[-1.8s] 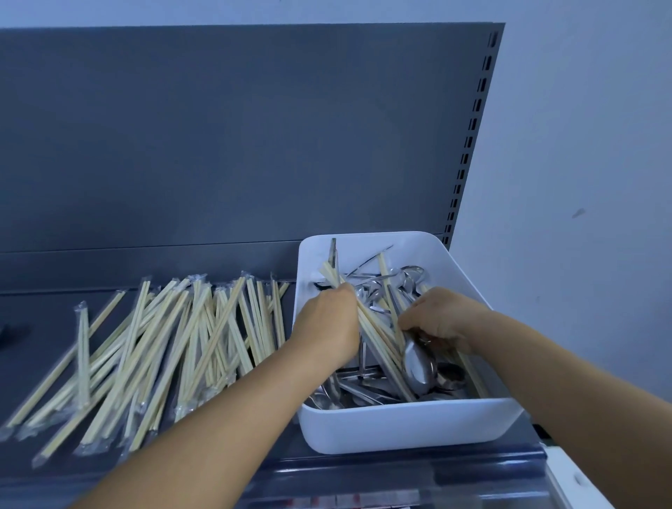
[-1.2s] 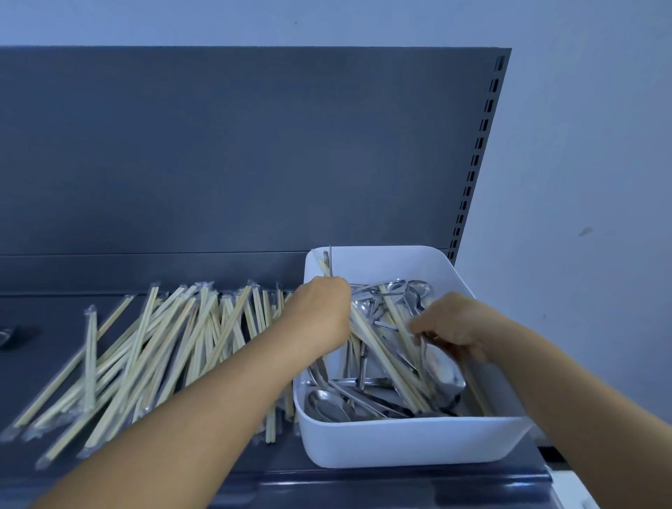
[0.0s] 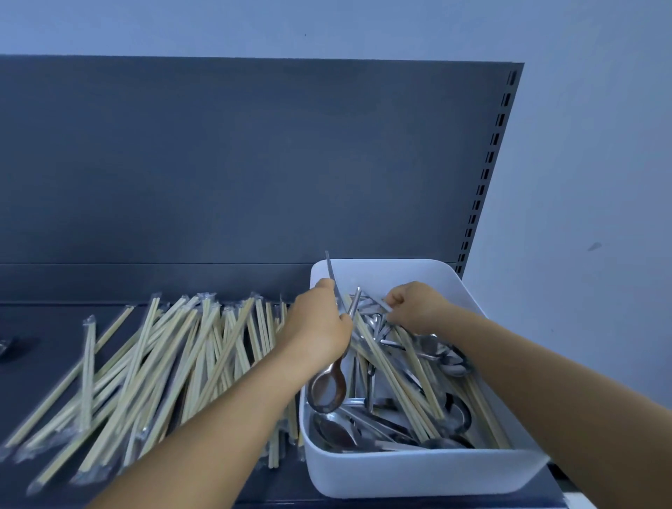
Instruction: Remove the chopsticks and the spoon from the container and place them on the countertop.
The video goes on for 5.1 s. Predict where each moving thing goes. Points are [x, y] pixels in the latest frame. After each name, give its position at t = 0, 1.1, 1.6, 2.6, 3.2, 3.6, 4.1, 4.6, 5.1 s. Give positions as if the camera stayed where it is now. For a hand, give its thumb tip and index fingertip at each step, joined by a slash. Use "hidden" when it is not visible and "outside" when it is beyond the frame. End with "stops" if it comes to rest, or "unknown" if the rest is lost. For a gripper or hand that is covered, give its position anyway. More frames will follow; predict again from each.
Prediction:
bunch of metal spoons: [335, 344] [350, 313] [136, 320] outside hidden hidden hidden hidden hidden
bunch of metal spoons: [415, 331] [412, 272] [193, 267] outside outside outside hidden hidden hidden
left hand: [337, 310]/[334, 309] [346, 270]/[339, 239] [126, 274]/[122, 233] outside [59, 328]/[68, 285] [256, 329]/[252, 292] [370, 360]/[365, 322] [364, 363]/[379, 352] [359, 350]/[364, 345]
right hand: [393, 319]/[391, 320] [398, 239]/[394, 250] [172, 217]/[180, 242] outside/[7, 296] [76, 320]/[117, 277] [270, 325]/[283, 294] [403, 333]/[401, 314] [400, 372]/[407, 332] [407, 356]/[412, 330]

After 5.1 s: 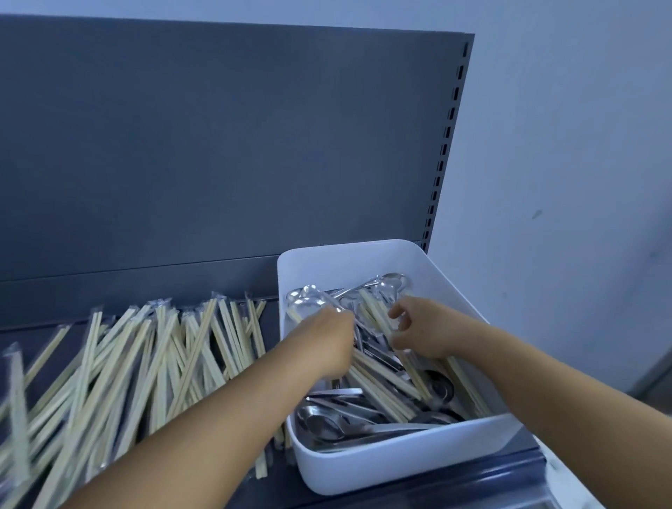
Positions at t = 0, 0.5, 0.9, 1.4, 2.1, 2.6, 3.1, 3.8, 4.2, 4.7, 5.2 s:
bunch of metal spoons: hidden hidden [324, 290] [324, 294] [322, 268] [374, 279] [356, 259] outside outside outside hidden
bunch of metal spoons: hidden hidden [373, 331] [376, 331] [405, 290] [423, 283] [412, 286] [97, 314] outside outside outside
left hand: [337, 339]/[341, 333] [335, 332]/[334, 300] [317, 314]/[325, 287] [316, 304]/[316, 304] [317, 245]/[325, 253] [374, 268]/[373, 287] [355, 262]/[371, 264] outside outside outside outside
right hand: [386, 339]/[387, 312] [348, 333]/[373, 330] [381, 311]/[380, 314] [364, 336]/[384, 330] [388, 279]/[386, 287] [402, 265]/[399, 281] [377, 262]/[378, 280] [72, 299]/[74, 313] outside outside outside/[30, 298]

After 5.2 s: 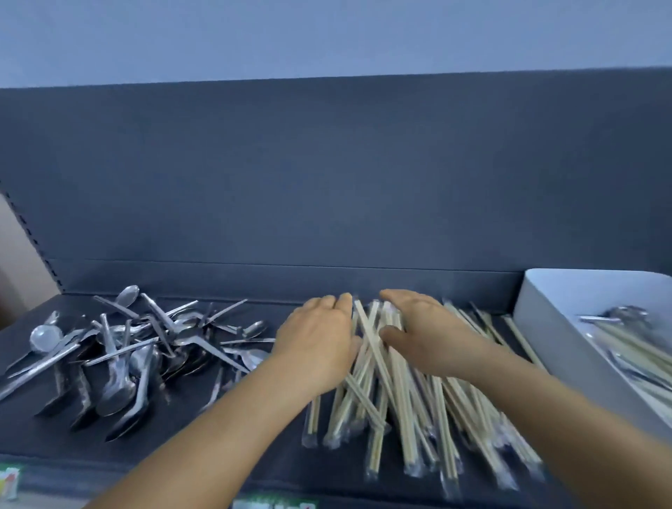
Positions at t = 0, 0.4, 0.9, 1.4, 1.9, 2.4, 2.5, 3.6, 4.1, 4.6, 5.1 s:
bundle of wrapped chopsticks: [634, 405] [634, 405] [634, 405] [642, 395] [626, 393] [636, 381] [643, 372] outside outside [552, 256] [417, 380]
bundle of wrapped chopsticks: hidden hidden outside outside outside outside outside outside outside outside [501, 385]
left hand: [364, 325]/[350, 281] [571, 345]/[541, 306] [669, 380]/[641, 338] [627, 379]/[633, 358] [651, 380]/[601, 344] [661, 381]/[617, 330] [665, 366]/[619, 315] outside outside [524, 194]/[507, 189] [395, 316]/[383, 300]
right hand: [377, 320]/[378, 281] [586, 345]/[564, 311] outside/[662, 325] outside/[652, 346] [652, 375]/outside [655, 366]/outside [655, 358]/outside outside outside [595, 198]/[600, 208] [482, 322]/[466, 290]

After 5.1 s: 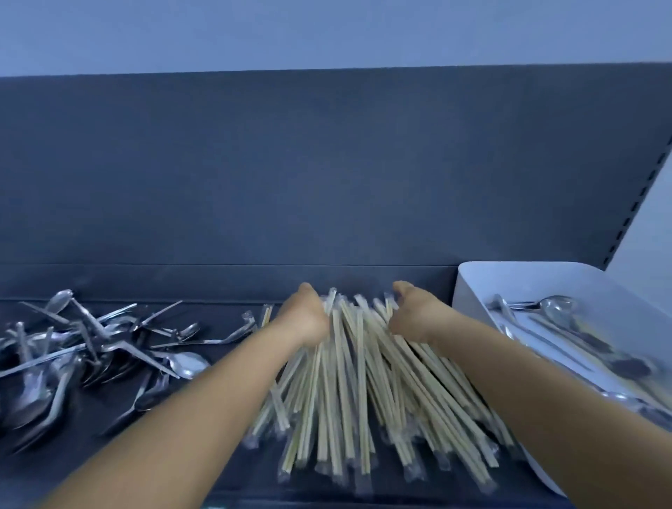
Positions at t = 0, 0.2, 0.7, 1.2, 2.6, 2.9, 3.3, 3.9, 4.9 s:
bundle of wrapped chopsticks: [336, 378] [362, 381] [362, 381] [362, 381] [362, 381] [362, 381] [362, 381] hidden hidden
bunch of metal spoons: hidden hidden hidden [588, 386] [585, 384] [587, 381] [602, 400] [589, 264] [18, 371]
bunch of metal spoons: hidden hidden hidden [575, 341] [561, 346] [572, 347] [584, 327] [654, 242] [145, 316]
left hand: [320, 314]/[312, 298] [325, 327]/[323, 290] [490, 321]/[470, 281] [560, 360]/[539, 316] [537, 366]/[549, 362] [530, 353]/[541, 356] [560, 395]/[553, 390] [523, 244]/[507, 256] [53, 333]/[47, 355]
right hand: [401, 317]/[393, 285] [396, 326]/[394, 288] [503, 314]/[493, 276] [599, 341]/[570, 308] [573, 357]/[567, 350] [582, 361]/[599, 361] [588, 345]/[604, 353] [629, 259]/[619, 265] [203, 332]/[192, 333]

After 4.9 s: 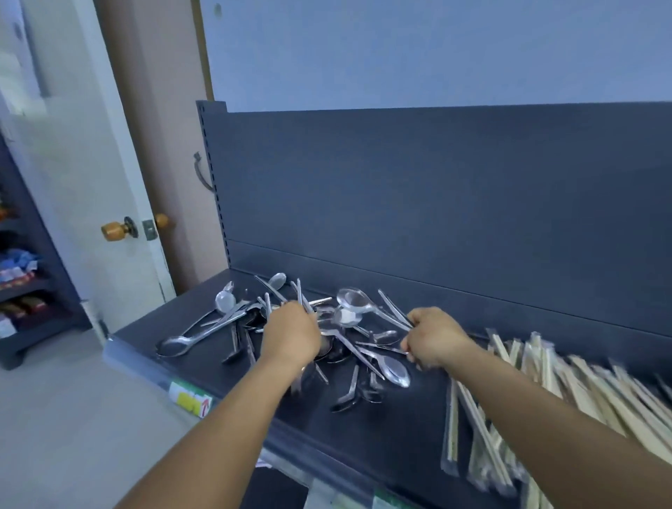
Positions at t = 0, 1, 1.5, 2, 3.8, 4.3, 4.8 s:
bunch of metal spoons: [301, 336] [327, 378] hidden hidden hidden hidden hidden
bunch of metal spoons: [386, 317] [391, 344] hidden hidden hidden hidden hidden
left hand: [309, 310]/[303, 327] [526, 376]/[509, 329] outside outside outside unknown
right hand: [419, 344]/[406, 341] [559, 376]/[555, 333] outside outside outside unknown

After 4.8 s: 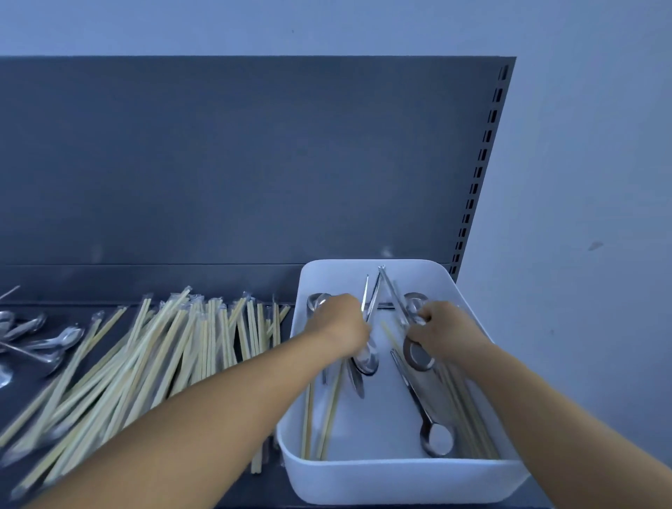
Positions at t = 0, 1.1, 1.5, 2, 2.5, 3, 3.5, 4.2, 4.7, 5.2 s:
bunch of metal spoons: [362, 331] outside outside outside hidden hidden hidden hidden hidden hidden
bunch of metal spoons: [406, 325] outside outside outside hidden hidden hidden hidden hidden hidden
bunch of wrapped chopsticks and spoon: [457, 404] [457, 404] [457, 404] [457, 404] [457, 404] [457, 404] [434, 394] [399, 385] [400, 385] [414, 381]
bunch of wrapped chopsticks and spoon: [320, 388] [320, 388] [320, 388] [320, 388] [320, 388] [320, 388] [328, 371] [344, 373] stops
left hand: [360, 328]/[349, 331] outside outside outside/[6, 303] [251, 345]/[248, 306] [348, 369]/[342, 346] [340, 396]/[346, 357] [360, 391]/[342, 351] [352, 390]/[336, 352] [372, 402]/[348, 390]
right hand: [418, 328]/[423, 332] outside outside [15, 331]/[47, 293] [269, 345]/[276, 309] [390, 355]/[391, 325] [414, 388]/[414, 352] [370, 387]/[401, 352] [370, 393]/[399, 351] [407, 378]/[417, 372]

